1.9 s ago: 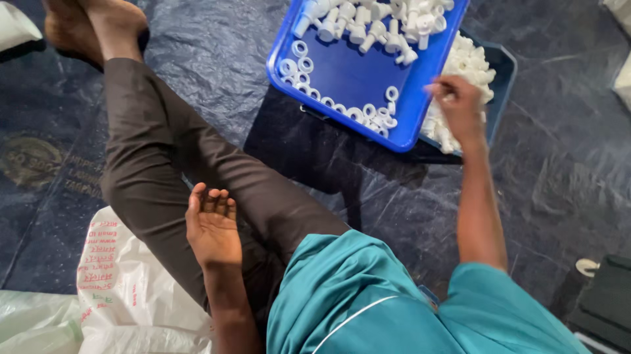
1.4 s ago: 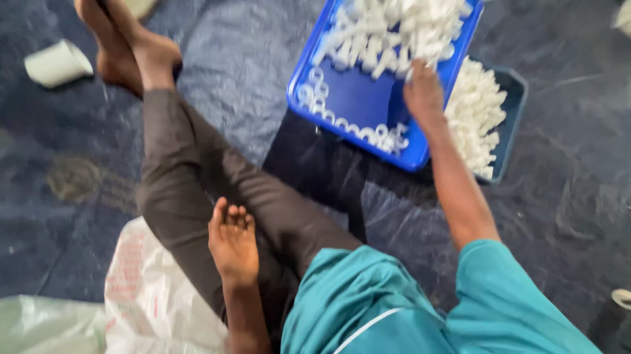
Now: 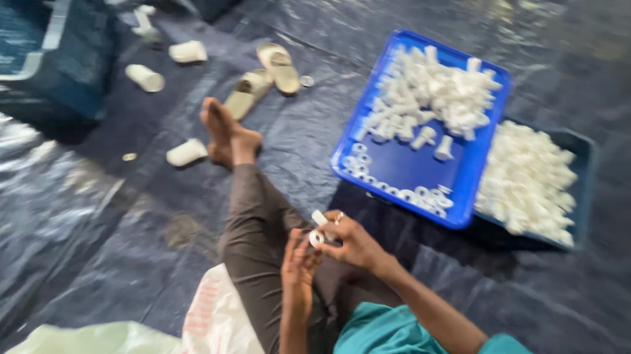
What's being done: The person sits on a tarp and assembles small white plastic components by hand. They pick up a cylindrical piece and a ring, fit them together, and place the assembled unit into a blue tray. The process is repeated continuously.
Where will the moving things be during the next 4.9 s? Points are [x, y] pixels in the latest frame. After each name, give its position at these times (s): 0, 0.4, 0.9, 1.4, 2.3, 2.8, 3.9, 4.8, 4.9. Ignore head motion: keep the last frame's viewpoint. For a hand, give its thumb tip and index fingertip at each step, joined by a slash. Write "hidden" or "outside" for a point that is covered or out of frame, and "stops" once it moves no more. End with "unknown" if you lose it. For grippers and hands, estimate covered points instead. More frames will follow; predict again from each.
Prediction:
white plastic tap body: [323, 222] [333, 249] [304, 248] [305, 228] [306, 233] [301, 228] stops
small white plastic ring: [315, 238] [320, 256] [299, 240] [282, 227] [296, 226] hidden [288, 225] stops
left hand: [298, 253]/[299, 233] [320, 257]/[316, 244] [282, 250]/[286, 235] [279, 232]/[285, 226] [294, 228]/[298, 227] [287, 231]/[293, 226] [288, 228]/[286, 222] [281, 231]/[281, 230] [283, 231]/[282, 230]
right hand: [322, 248]/[319, 230] [330, 266]/[325, 247] [306, 259]/[293, 227] [298, 236]/[290, 212] [298, 240]/[292, 211] [294, 236]/[295, 226] [295, 231]/[298, 223] [292, 228]/[287, 220] [292, 228]/[286, 219]

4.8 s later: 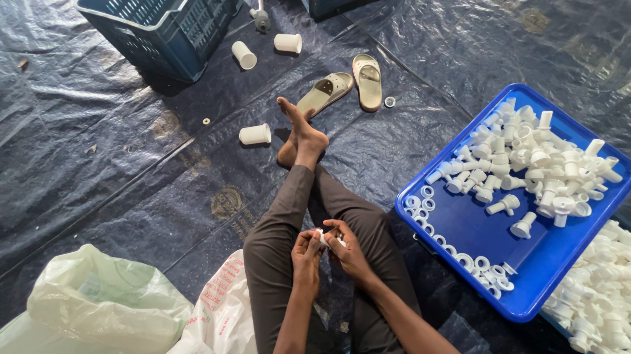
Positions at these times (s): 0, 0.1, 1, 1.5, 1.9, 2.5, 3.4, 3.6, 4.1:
white plastic tap body: [331, 240] [333, 240] [330, 241] [329, 241] [341, 233] [347, 236] [322, 237] [312, 241] [276, 258]
small white plastic ring: [319, 233] [320, 234] [318, 234] [318, 236] [332, 229] [338, 234] [310, 231] [301, 237] hidden
left hand: [315, 235]/[315, 234] [316, 235]/[315, 233] [310, 235]/[315, 227] [310, 232]/[316, 227] [320, 237]/[309, 224] [332, 243]/[321, 233] [304, 233]/[308, 224] [294, 241]/[298, 231] [264, 260]/[270, 248]
right hand: [327, 236]/[324, 226] [327, 236]/[323, 225] [323, 253]/[323, 222] [325, 252]/[326, 230] [338, 239]/[338, 225] [345, 241]/[348, 216] [335, 225]/[328, 248] [323, 245]/[320, 239] [284, 238]/[282, 257]

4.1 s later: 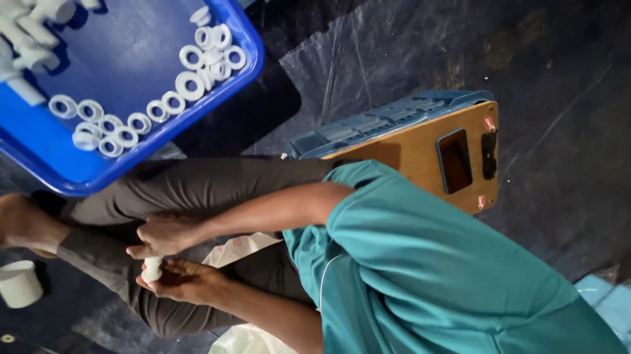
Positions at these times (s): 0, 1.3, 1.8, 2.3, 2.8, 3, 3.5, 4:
white plastic tap body: [153, 265] [128, 220] [124, 222] [116, 226] [121, 212] [122, 217] [121, 227] [120, 218]
left hand: [147, 289]/[137, 274] [118, 237]/[110, 227] [112, 237]/[102, 228] [102, 241]/[93, 231] [104, 231]/[98, 218] [100, 239]/[96, 231] [105, 240]/[101, 229] [98, 235]/[90, 221]
right hand: [125, 258]/[159, 249] [140, 236]/[136, 223] [130, 230]/[121, 221] [114, 227]/[113, 218] [110, 196]/[145, 203] [117, 208]/[134, 209] [140, 237]/[114, 228] [110, 209]/[153, 214]

